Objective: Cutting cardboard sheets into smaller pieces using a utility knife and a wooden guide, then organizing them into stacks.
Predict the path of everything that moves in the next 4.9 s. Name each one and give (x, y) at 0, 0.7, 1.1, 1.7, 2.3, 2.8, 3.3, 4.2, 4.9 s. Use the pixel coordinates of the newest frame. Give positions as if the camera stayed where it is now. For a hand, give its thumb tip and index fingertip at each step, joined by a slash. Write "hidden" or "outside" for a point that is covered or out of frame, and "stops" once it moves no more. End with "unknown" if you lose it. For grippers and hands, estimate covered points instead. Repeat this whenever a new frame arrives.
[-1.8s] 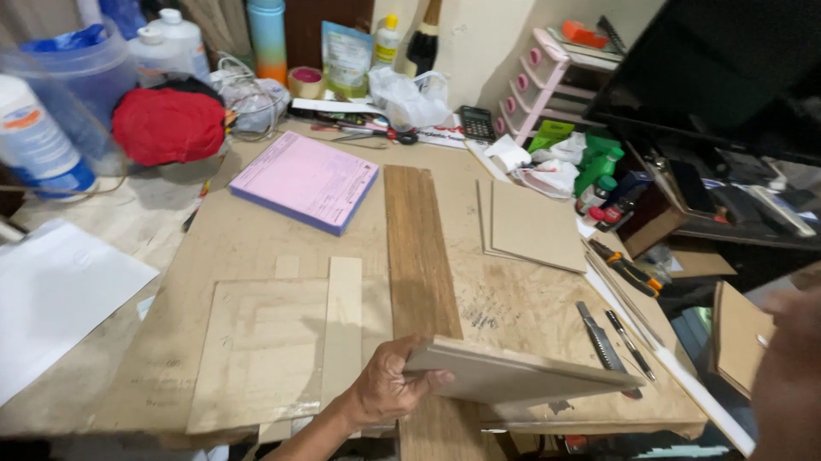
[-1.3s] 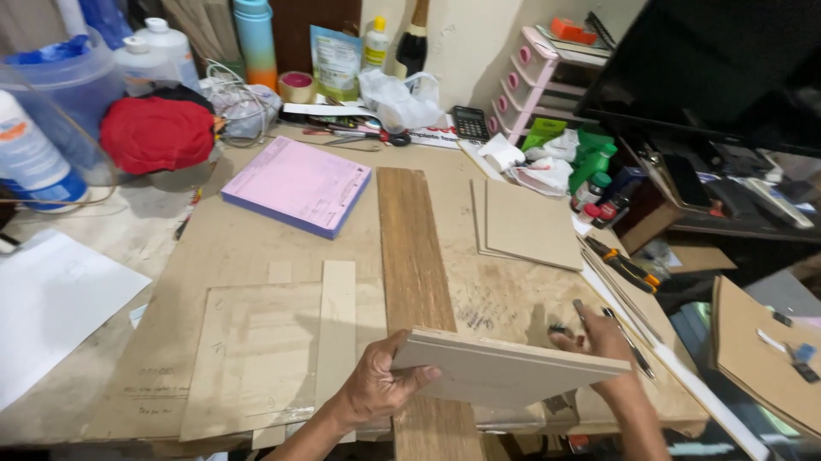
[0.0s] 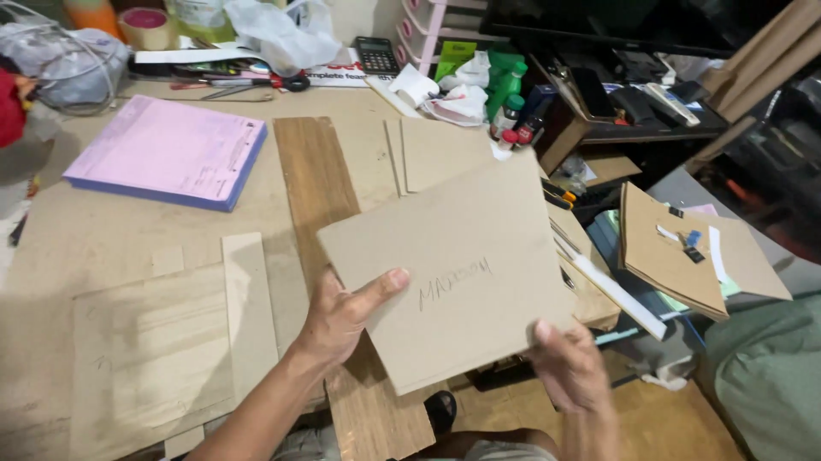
stack of cardboard sheets marked MAROON: (449, 271) (510, 255) (485, 267) (497, 261) (486, 265) (483, 265) (465, 281) (464, 275) (462, 289)
left hand: (403, 279)/(399, 248) (476, 237)/(461, 197) (454, 253)/(424, 202) (452, 252)/(421, 256) (444, 251)/(433, 217) (453, 244)/(415, 197) (418, 249)/(399, 219) (407, 251)/(394, 218) (396, 273)/(389, 246)
right hand: (536, 332)/(541, 335) (540, 293)/(550, 273) (528, 299)/(542, 266) (538, 290)/(540, 274) (522, 296)/(520, 293) (534, 277)/(535, 276) (523, 295)/(522, 299) (566, 334)/(529, 315) (584, 359)/(561, 303)

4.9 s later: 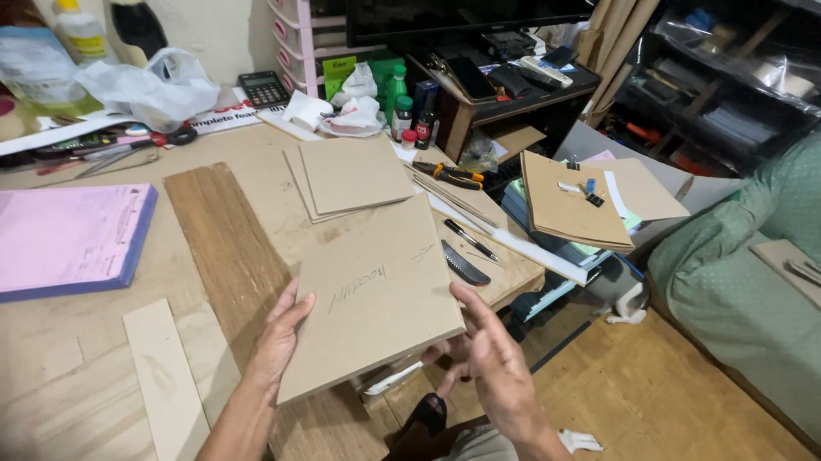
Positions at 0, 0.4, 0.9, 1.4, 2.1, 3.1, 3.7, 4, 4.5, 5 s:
stack of cardboard sheets marked MAROON: (372, 297) (375, 301) (377, 299) (382, 297) (382, 297) (386, 298) (386, 296) (390, 283) (397, 290) (398, 297)
left hand: (311, 299)/(305, 273) (314, 306)/(306, 282) (313, 308)/(304, 284) (310, 303)/(294, 276) (308, 301)/(291, 275) (315, 303)/(299, 273) (309, 298)/(287, 270) (308, 282)/(286, 247) (322, 282)/(298, 251) (330, 287)/(305, 257)
right hand: (475, 333)/(457, 285) (465, 331)/(457, 283) (476, 330)/(475, 290) (488, 347)/(486, 316) (491, 344)/(488, 320) (497, 342)/(489, 326) (512, 348)/(504, 334) (507, 349)/(507, 333) (480, 354)/(513, 326) (508, 352)/(513, 333)

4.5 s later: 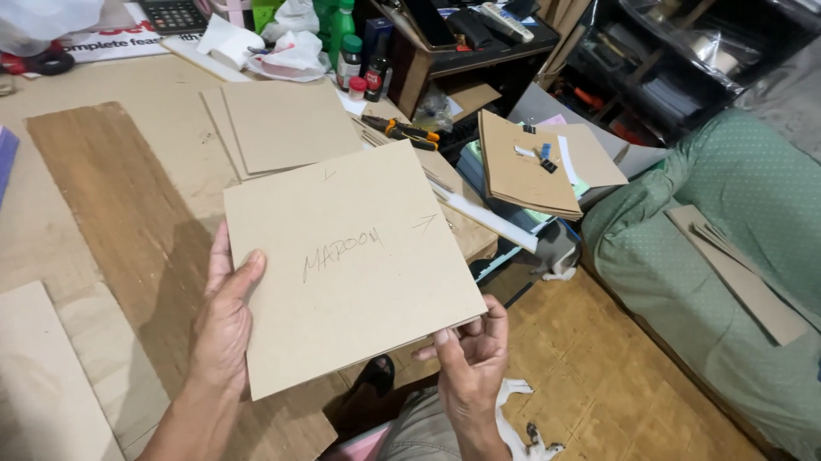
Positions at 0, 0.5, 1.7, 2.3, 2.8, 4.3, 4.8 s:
stack of cardboard sheets marked MAROON: (350, 265) (351, 272) (358, 253) (362, 250) (362, 249) (389, 311) (364, 242)
left hand: (259, 259)/(227, 219) (269, 263)/(237, 225) (303, 240)/(293, 211) (314, 241)/(247, 200) (310, 247)/(280, 207) (306, 312)/(237, 250) (315, 246)/(295, 222)
right hand: (441, 332)/(475, 300) (469, 328)/(474, 307) (418, 258)/(424, 226) (418, 253)/(422, 235) (416, 260)/(421, 262) (450, 297)/(456, 286) (410, 253)/(418, 229)

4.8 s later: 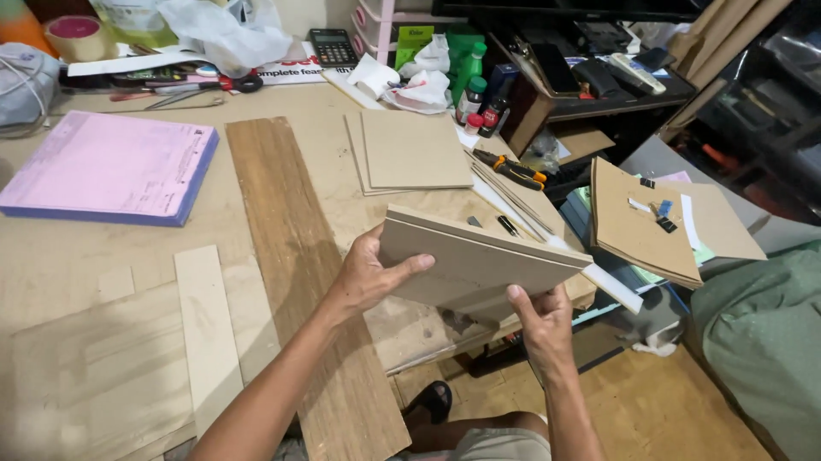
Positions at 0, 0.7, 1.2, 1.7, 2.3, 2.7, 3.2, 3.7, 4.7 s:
stack of cardboard sheets marked MAROON: (470, 268) (473, 270) (468, 264) (473, 265) (473, 267) (474, 275) (467, 278) (492, 235) (470, 248)
left hand: (428, 263)/(414, 238) (422, 263)/(382, 276) (419, 254)/(411, 222) (424, 254)/(427, 225) (432, 251)/(407, 198) (427, 254)/(402, 209) (428, 255)/(404, 221) (415, 253)/(386, 219) (397, 263)/(367, 243)
right hand: (511, 287)/(522, 266) (512, 288)/(515, 279) (511, 285)/(517, 272) (514, 286)/(515, 276) (522, 271)/(531, 276) (514, 274)/(523, 272) (511, 274)/(518, 271) (520, 226)/(531, 220) (474, 224)/(488, 214)

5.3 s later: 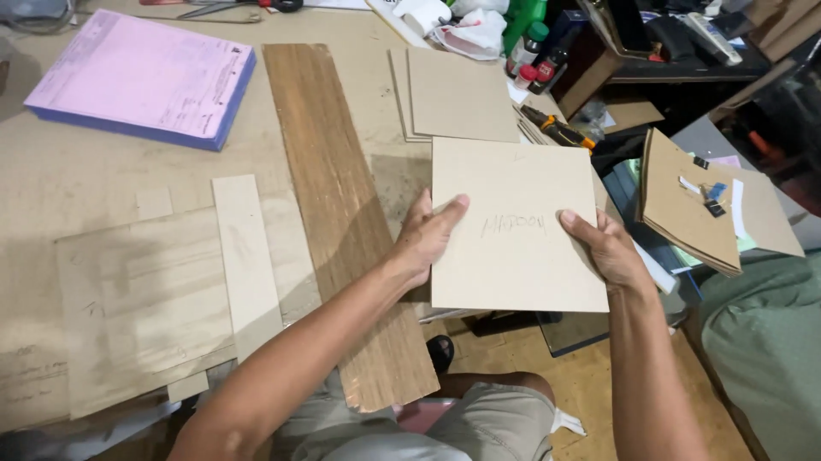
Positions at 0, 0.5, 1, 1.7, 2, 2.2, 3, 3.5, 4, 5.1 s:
stack of cardboard sheets marked MAROON: (516, 225) (508, 224) (489, 232) (481, 259) (483, 264) (515, 249) (557, 209) (512, 214) (503, 218) (515, 205)
left hand: (460, 200)/(438, 194) (449, 194)/(442, 183) (423, 190)/(404, 154) (431, 213)/(404, 153) (435, 217)/(428, 179) (493, 208)/(490, 159) (509, 199)/(487, 157) (485, 202)/(470, 174) (466, 212)/(433, 175) (470, 185)/(443, 129)
right hand: (555, 215)/(560, 213) (554, 214)/(562, 217) (563, 225)/(553, 225) (581, 266)/(542, 264) (583, 276)/(547, 289) (633, 280)/(655, 243) (578, 274)/(580, 269) (540, 242)/(553, 227) (529, 251)/(538, 244) (554, 239)/(562, 246)

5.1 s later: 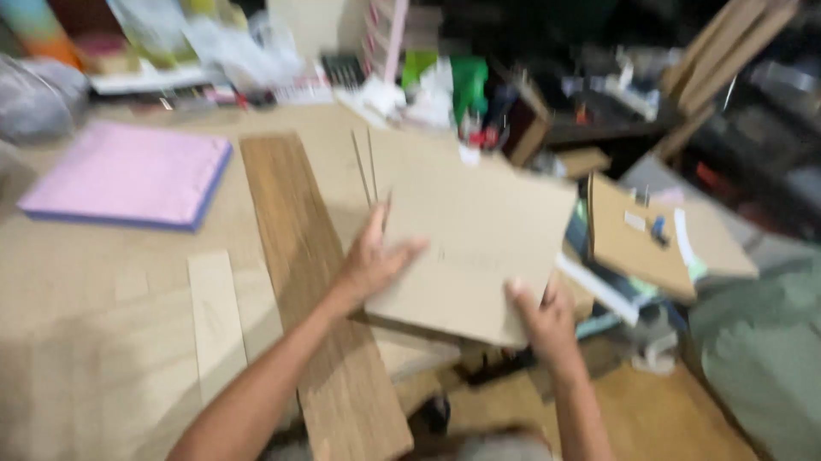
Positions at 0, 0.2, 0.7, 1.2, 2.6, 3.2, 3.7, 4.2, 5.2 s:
stack of cardboard sheets marked MAROON: (468, 251) (466, 243) (462, 263) (454, 268) (463, 233) (460, 236) (490, 224) (464, 244) (449, 266)
left hand: (421, 238)/(394, 190) (413, 229)/(384, 180) (409, 240)/(383, 203) (402, 247)/(381, 209) (371, 272)/(343, 242) (396, 274)/(368, 250) (439, 229)/(431, 208) (417, 249)/(408, 232) (410, 245)/(377, 200)
right hand: (511, 279)/(521, 284) (509, 268)/(515, 268) (504, 276)/(509, 276) (504, 282)/(502, 280) (485, 223)/(495, 213) (476, 231)/(487, 220) (526, 261)/(535, 243) (487, 279)/(498, 284) (487, 283)/(493, 278)

